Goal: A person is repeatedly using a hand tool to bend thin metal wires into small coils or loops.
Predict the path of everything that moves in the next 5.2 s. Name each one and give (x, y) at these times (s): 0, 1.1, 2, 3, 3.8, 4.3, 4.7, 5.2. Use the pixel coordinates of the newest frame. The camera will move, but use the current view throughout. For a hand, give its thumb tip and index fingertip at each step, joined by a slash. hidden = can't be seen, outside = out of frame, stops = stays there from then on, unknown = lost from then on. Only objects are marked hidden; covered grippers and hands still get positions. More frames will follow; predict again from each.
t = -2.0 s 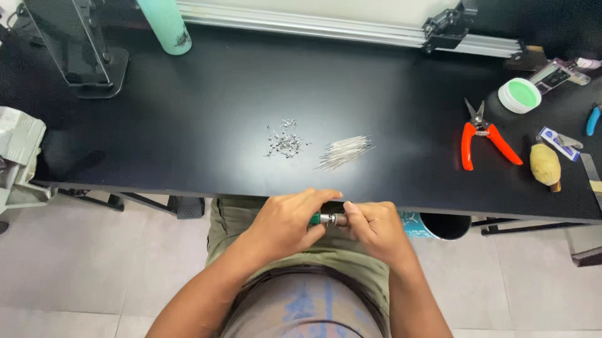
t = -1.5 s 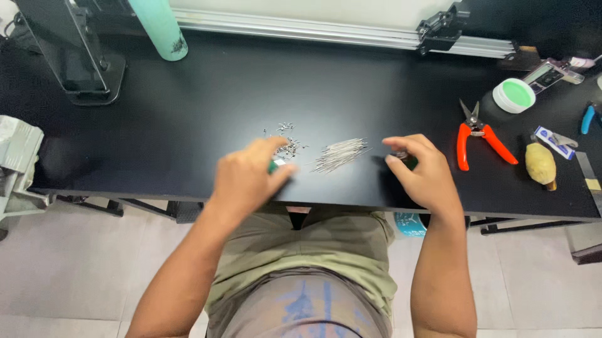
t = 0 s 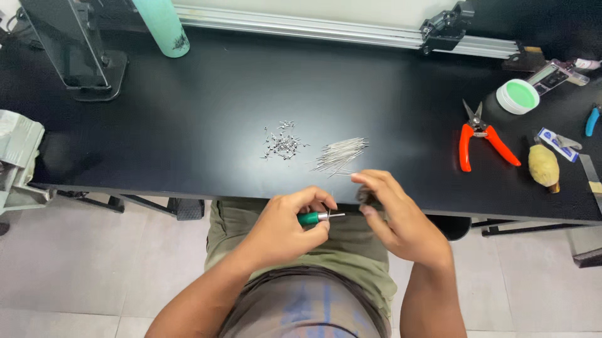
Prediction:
green-handled mandrel tool with metal pin: (313, 218) (319, 218) (316, 217) (283, 178) (314, 221) (312, 212) (315, 216) (315, 218)
green and brown coil winding tool: (367, 197) (341, 217) (339, 216) hidden hidden (351, 210) (342, 217) (341, 218)
thin metal wire: (328, 212) (325, 228) (330, 216) hidden hidden hidden hidden hidden
thin metal wire: hidden hidden hidden hidden (334, 217) (326, 206) (332, 208) (328, 210)
left hand: (326, 225)/(333, 208) (315, 219)/(321, 217) (317, 220)/(334, 199) (303, 179)/(300, 156) (327, 227)/(340, 214) (324, 217)/(328, 199) (325, 224)/(321, 206) (321, 216)/(336, 193)
right hand: (366, 207)/(352, 182) (343, 224)/(339, 214) (344, 213)/(341, 214) (350, 152)/(353, 156) (347, 197)/(340, 196) (350, 217)/(347, 211) (347, 207)/(358, 234) (345, 206)/(354, 234)

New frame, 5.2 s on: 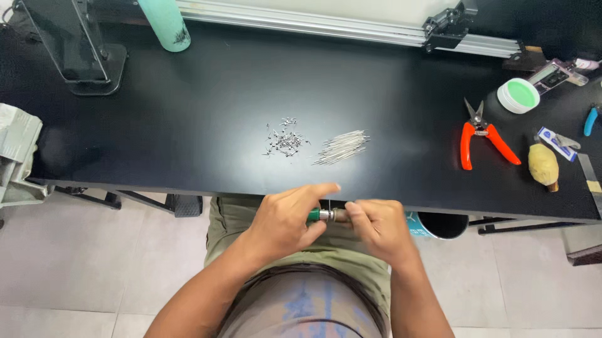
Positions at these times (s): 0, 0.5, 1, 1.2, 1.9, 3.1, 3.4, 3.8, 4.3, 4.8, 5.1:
green-handled mandrel tool with metal pin: (317, 215) (322, 217) (313, 213) (300, 186) (287, 189) (315, 213) (315, 215) stops
green and brown coil winding tool: (342, 216) (343, 216) (347, 213) (389, 152) hidden (366, 212) (358, 213) (343, 218) (342, 217) (340, 219) (337, 218)
thin metal wire: hidden hidden hidden hidden hidden (330, 207) (329, 209) (335, 209) (325, 226) (330, 218) (327, 216)
left hand: (323, 214)/(338, 190) (316, 217)/(330, 210) (319, 224)/(332, 176) (311, 191)/(314, 148) (309, 187)/(306, 165) (326, 221)/(335, 204) (327, 220)/(330, 203) (325, 228)/(321, 210) (318, 220)/(332, 203) (317, 224)/(336, 199) (316, 224)/(333, 204)
right hand: (347, 204)/(355, 231) (351, 200)/(357, 230) (354, 215)/(345, 207) (372, 166)/(368, 138) (363, 163)/(364, 164) (362, 219)/(359, 202) (356, 220)/(354, 213) (349, 214)/(351, 224) (341, 220)/(339, 214) (344, 205)/(345, 229) (341, 215)/(342, 220)

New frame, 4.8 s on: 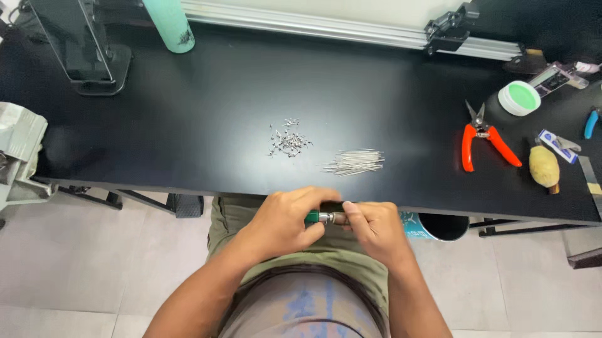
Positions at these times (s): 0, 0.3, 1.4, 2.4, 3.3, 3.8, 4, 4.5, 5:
green-handled mandrel tool with metal pin: (315, 217) (313, 216) (307, 209) (315, 214) (327, 220) (317, 218) (318, 217) (319, 218) (271, 155)
green and brown coil winding tool: (341, 219) (339, 217) hidden (367, 209) (346, 220) (343, 217) (345, 220) (344, 219) hidden
thin metal wire: hidden hidden hidden (330, 209) (334, 220) (326, 226) (333, 220) (334, 217) hidden
left hand: (318, 223)/(337, 198) (317, 223)/(334, 204) (324, 211)/(329, 198) (327, 221)/(335, 201) (319, 222)/(332, 215) (317, 223)/(326, 217) (321, 225)/(342, 202) (320, 224)/(339, 186) (290, 156)/(279, 138)
right hand: (346, 205)/(346, 229) (343, 215)/(343, 220) (369, 160)/(366, 164) (363, 218)/(358, 199) (350, 204)/(359, 234) (341, 229)/(337, 215) (350, 207)/(353, 234) (349, 207)/(346, 231) (361, 178)/(360, 162)

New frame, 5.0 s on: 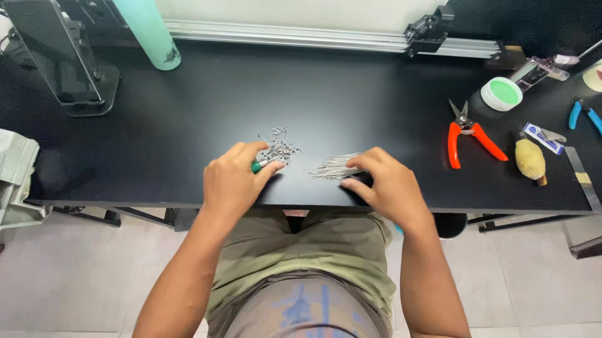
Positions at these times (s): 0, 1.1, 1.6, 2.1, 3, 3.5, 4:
green-handled mandrel tool with metal pin: (259, 165) (316, 224) (309, 230) (305, 219) (308, 226) stops
green and brown coil winding tool: hidden hidden (362, 210) (350, 215) (339, 225) stops
thin metal wire: hidden (334, 215) (328, 228) (318, 214) (325, 241) (321, 217) (323, 224)
left hand: (277, 166)/(266, 149) (320, 228)/(332, 216) (324, 236)/(334, 225) (317, 229)/(319, 208) (318, 236)/(315, 216) (312, 225)/(327, 198) (311, 230)/(325, 216)
right hand: (349, 182)/(347, 167) (346, 207)/(338, 208) (337, 215)/(335, 200) (348, 221)/(347, 211) (341, 228)/(342, 226) (338, 219)/(332, 217) (340, 211)/(342, 238)

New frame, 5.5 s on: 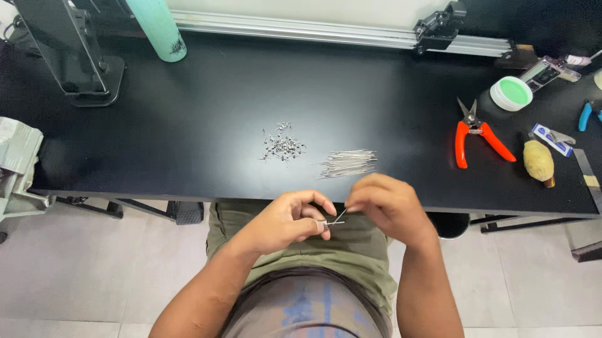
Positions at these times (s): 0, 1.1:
thin metal wire: (340, 215) (329, 221)
right hand: (352, 200)/(350, 208) (349, 227)/(342, 232)

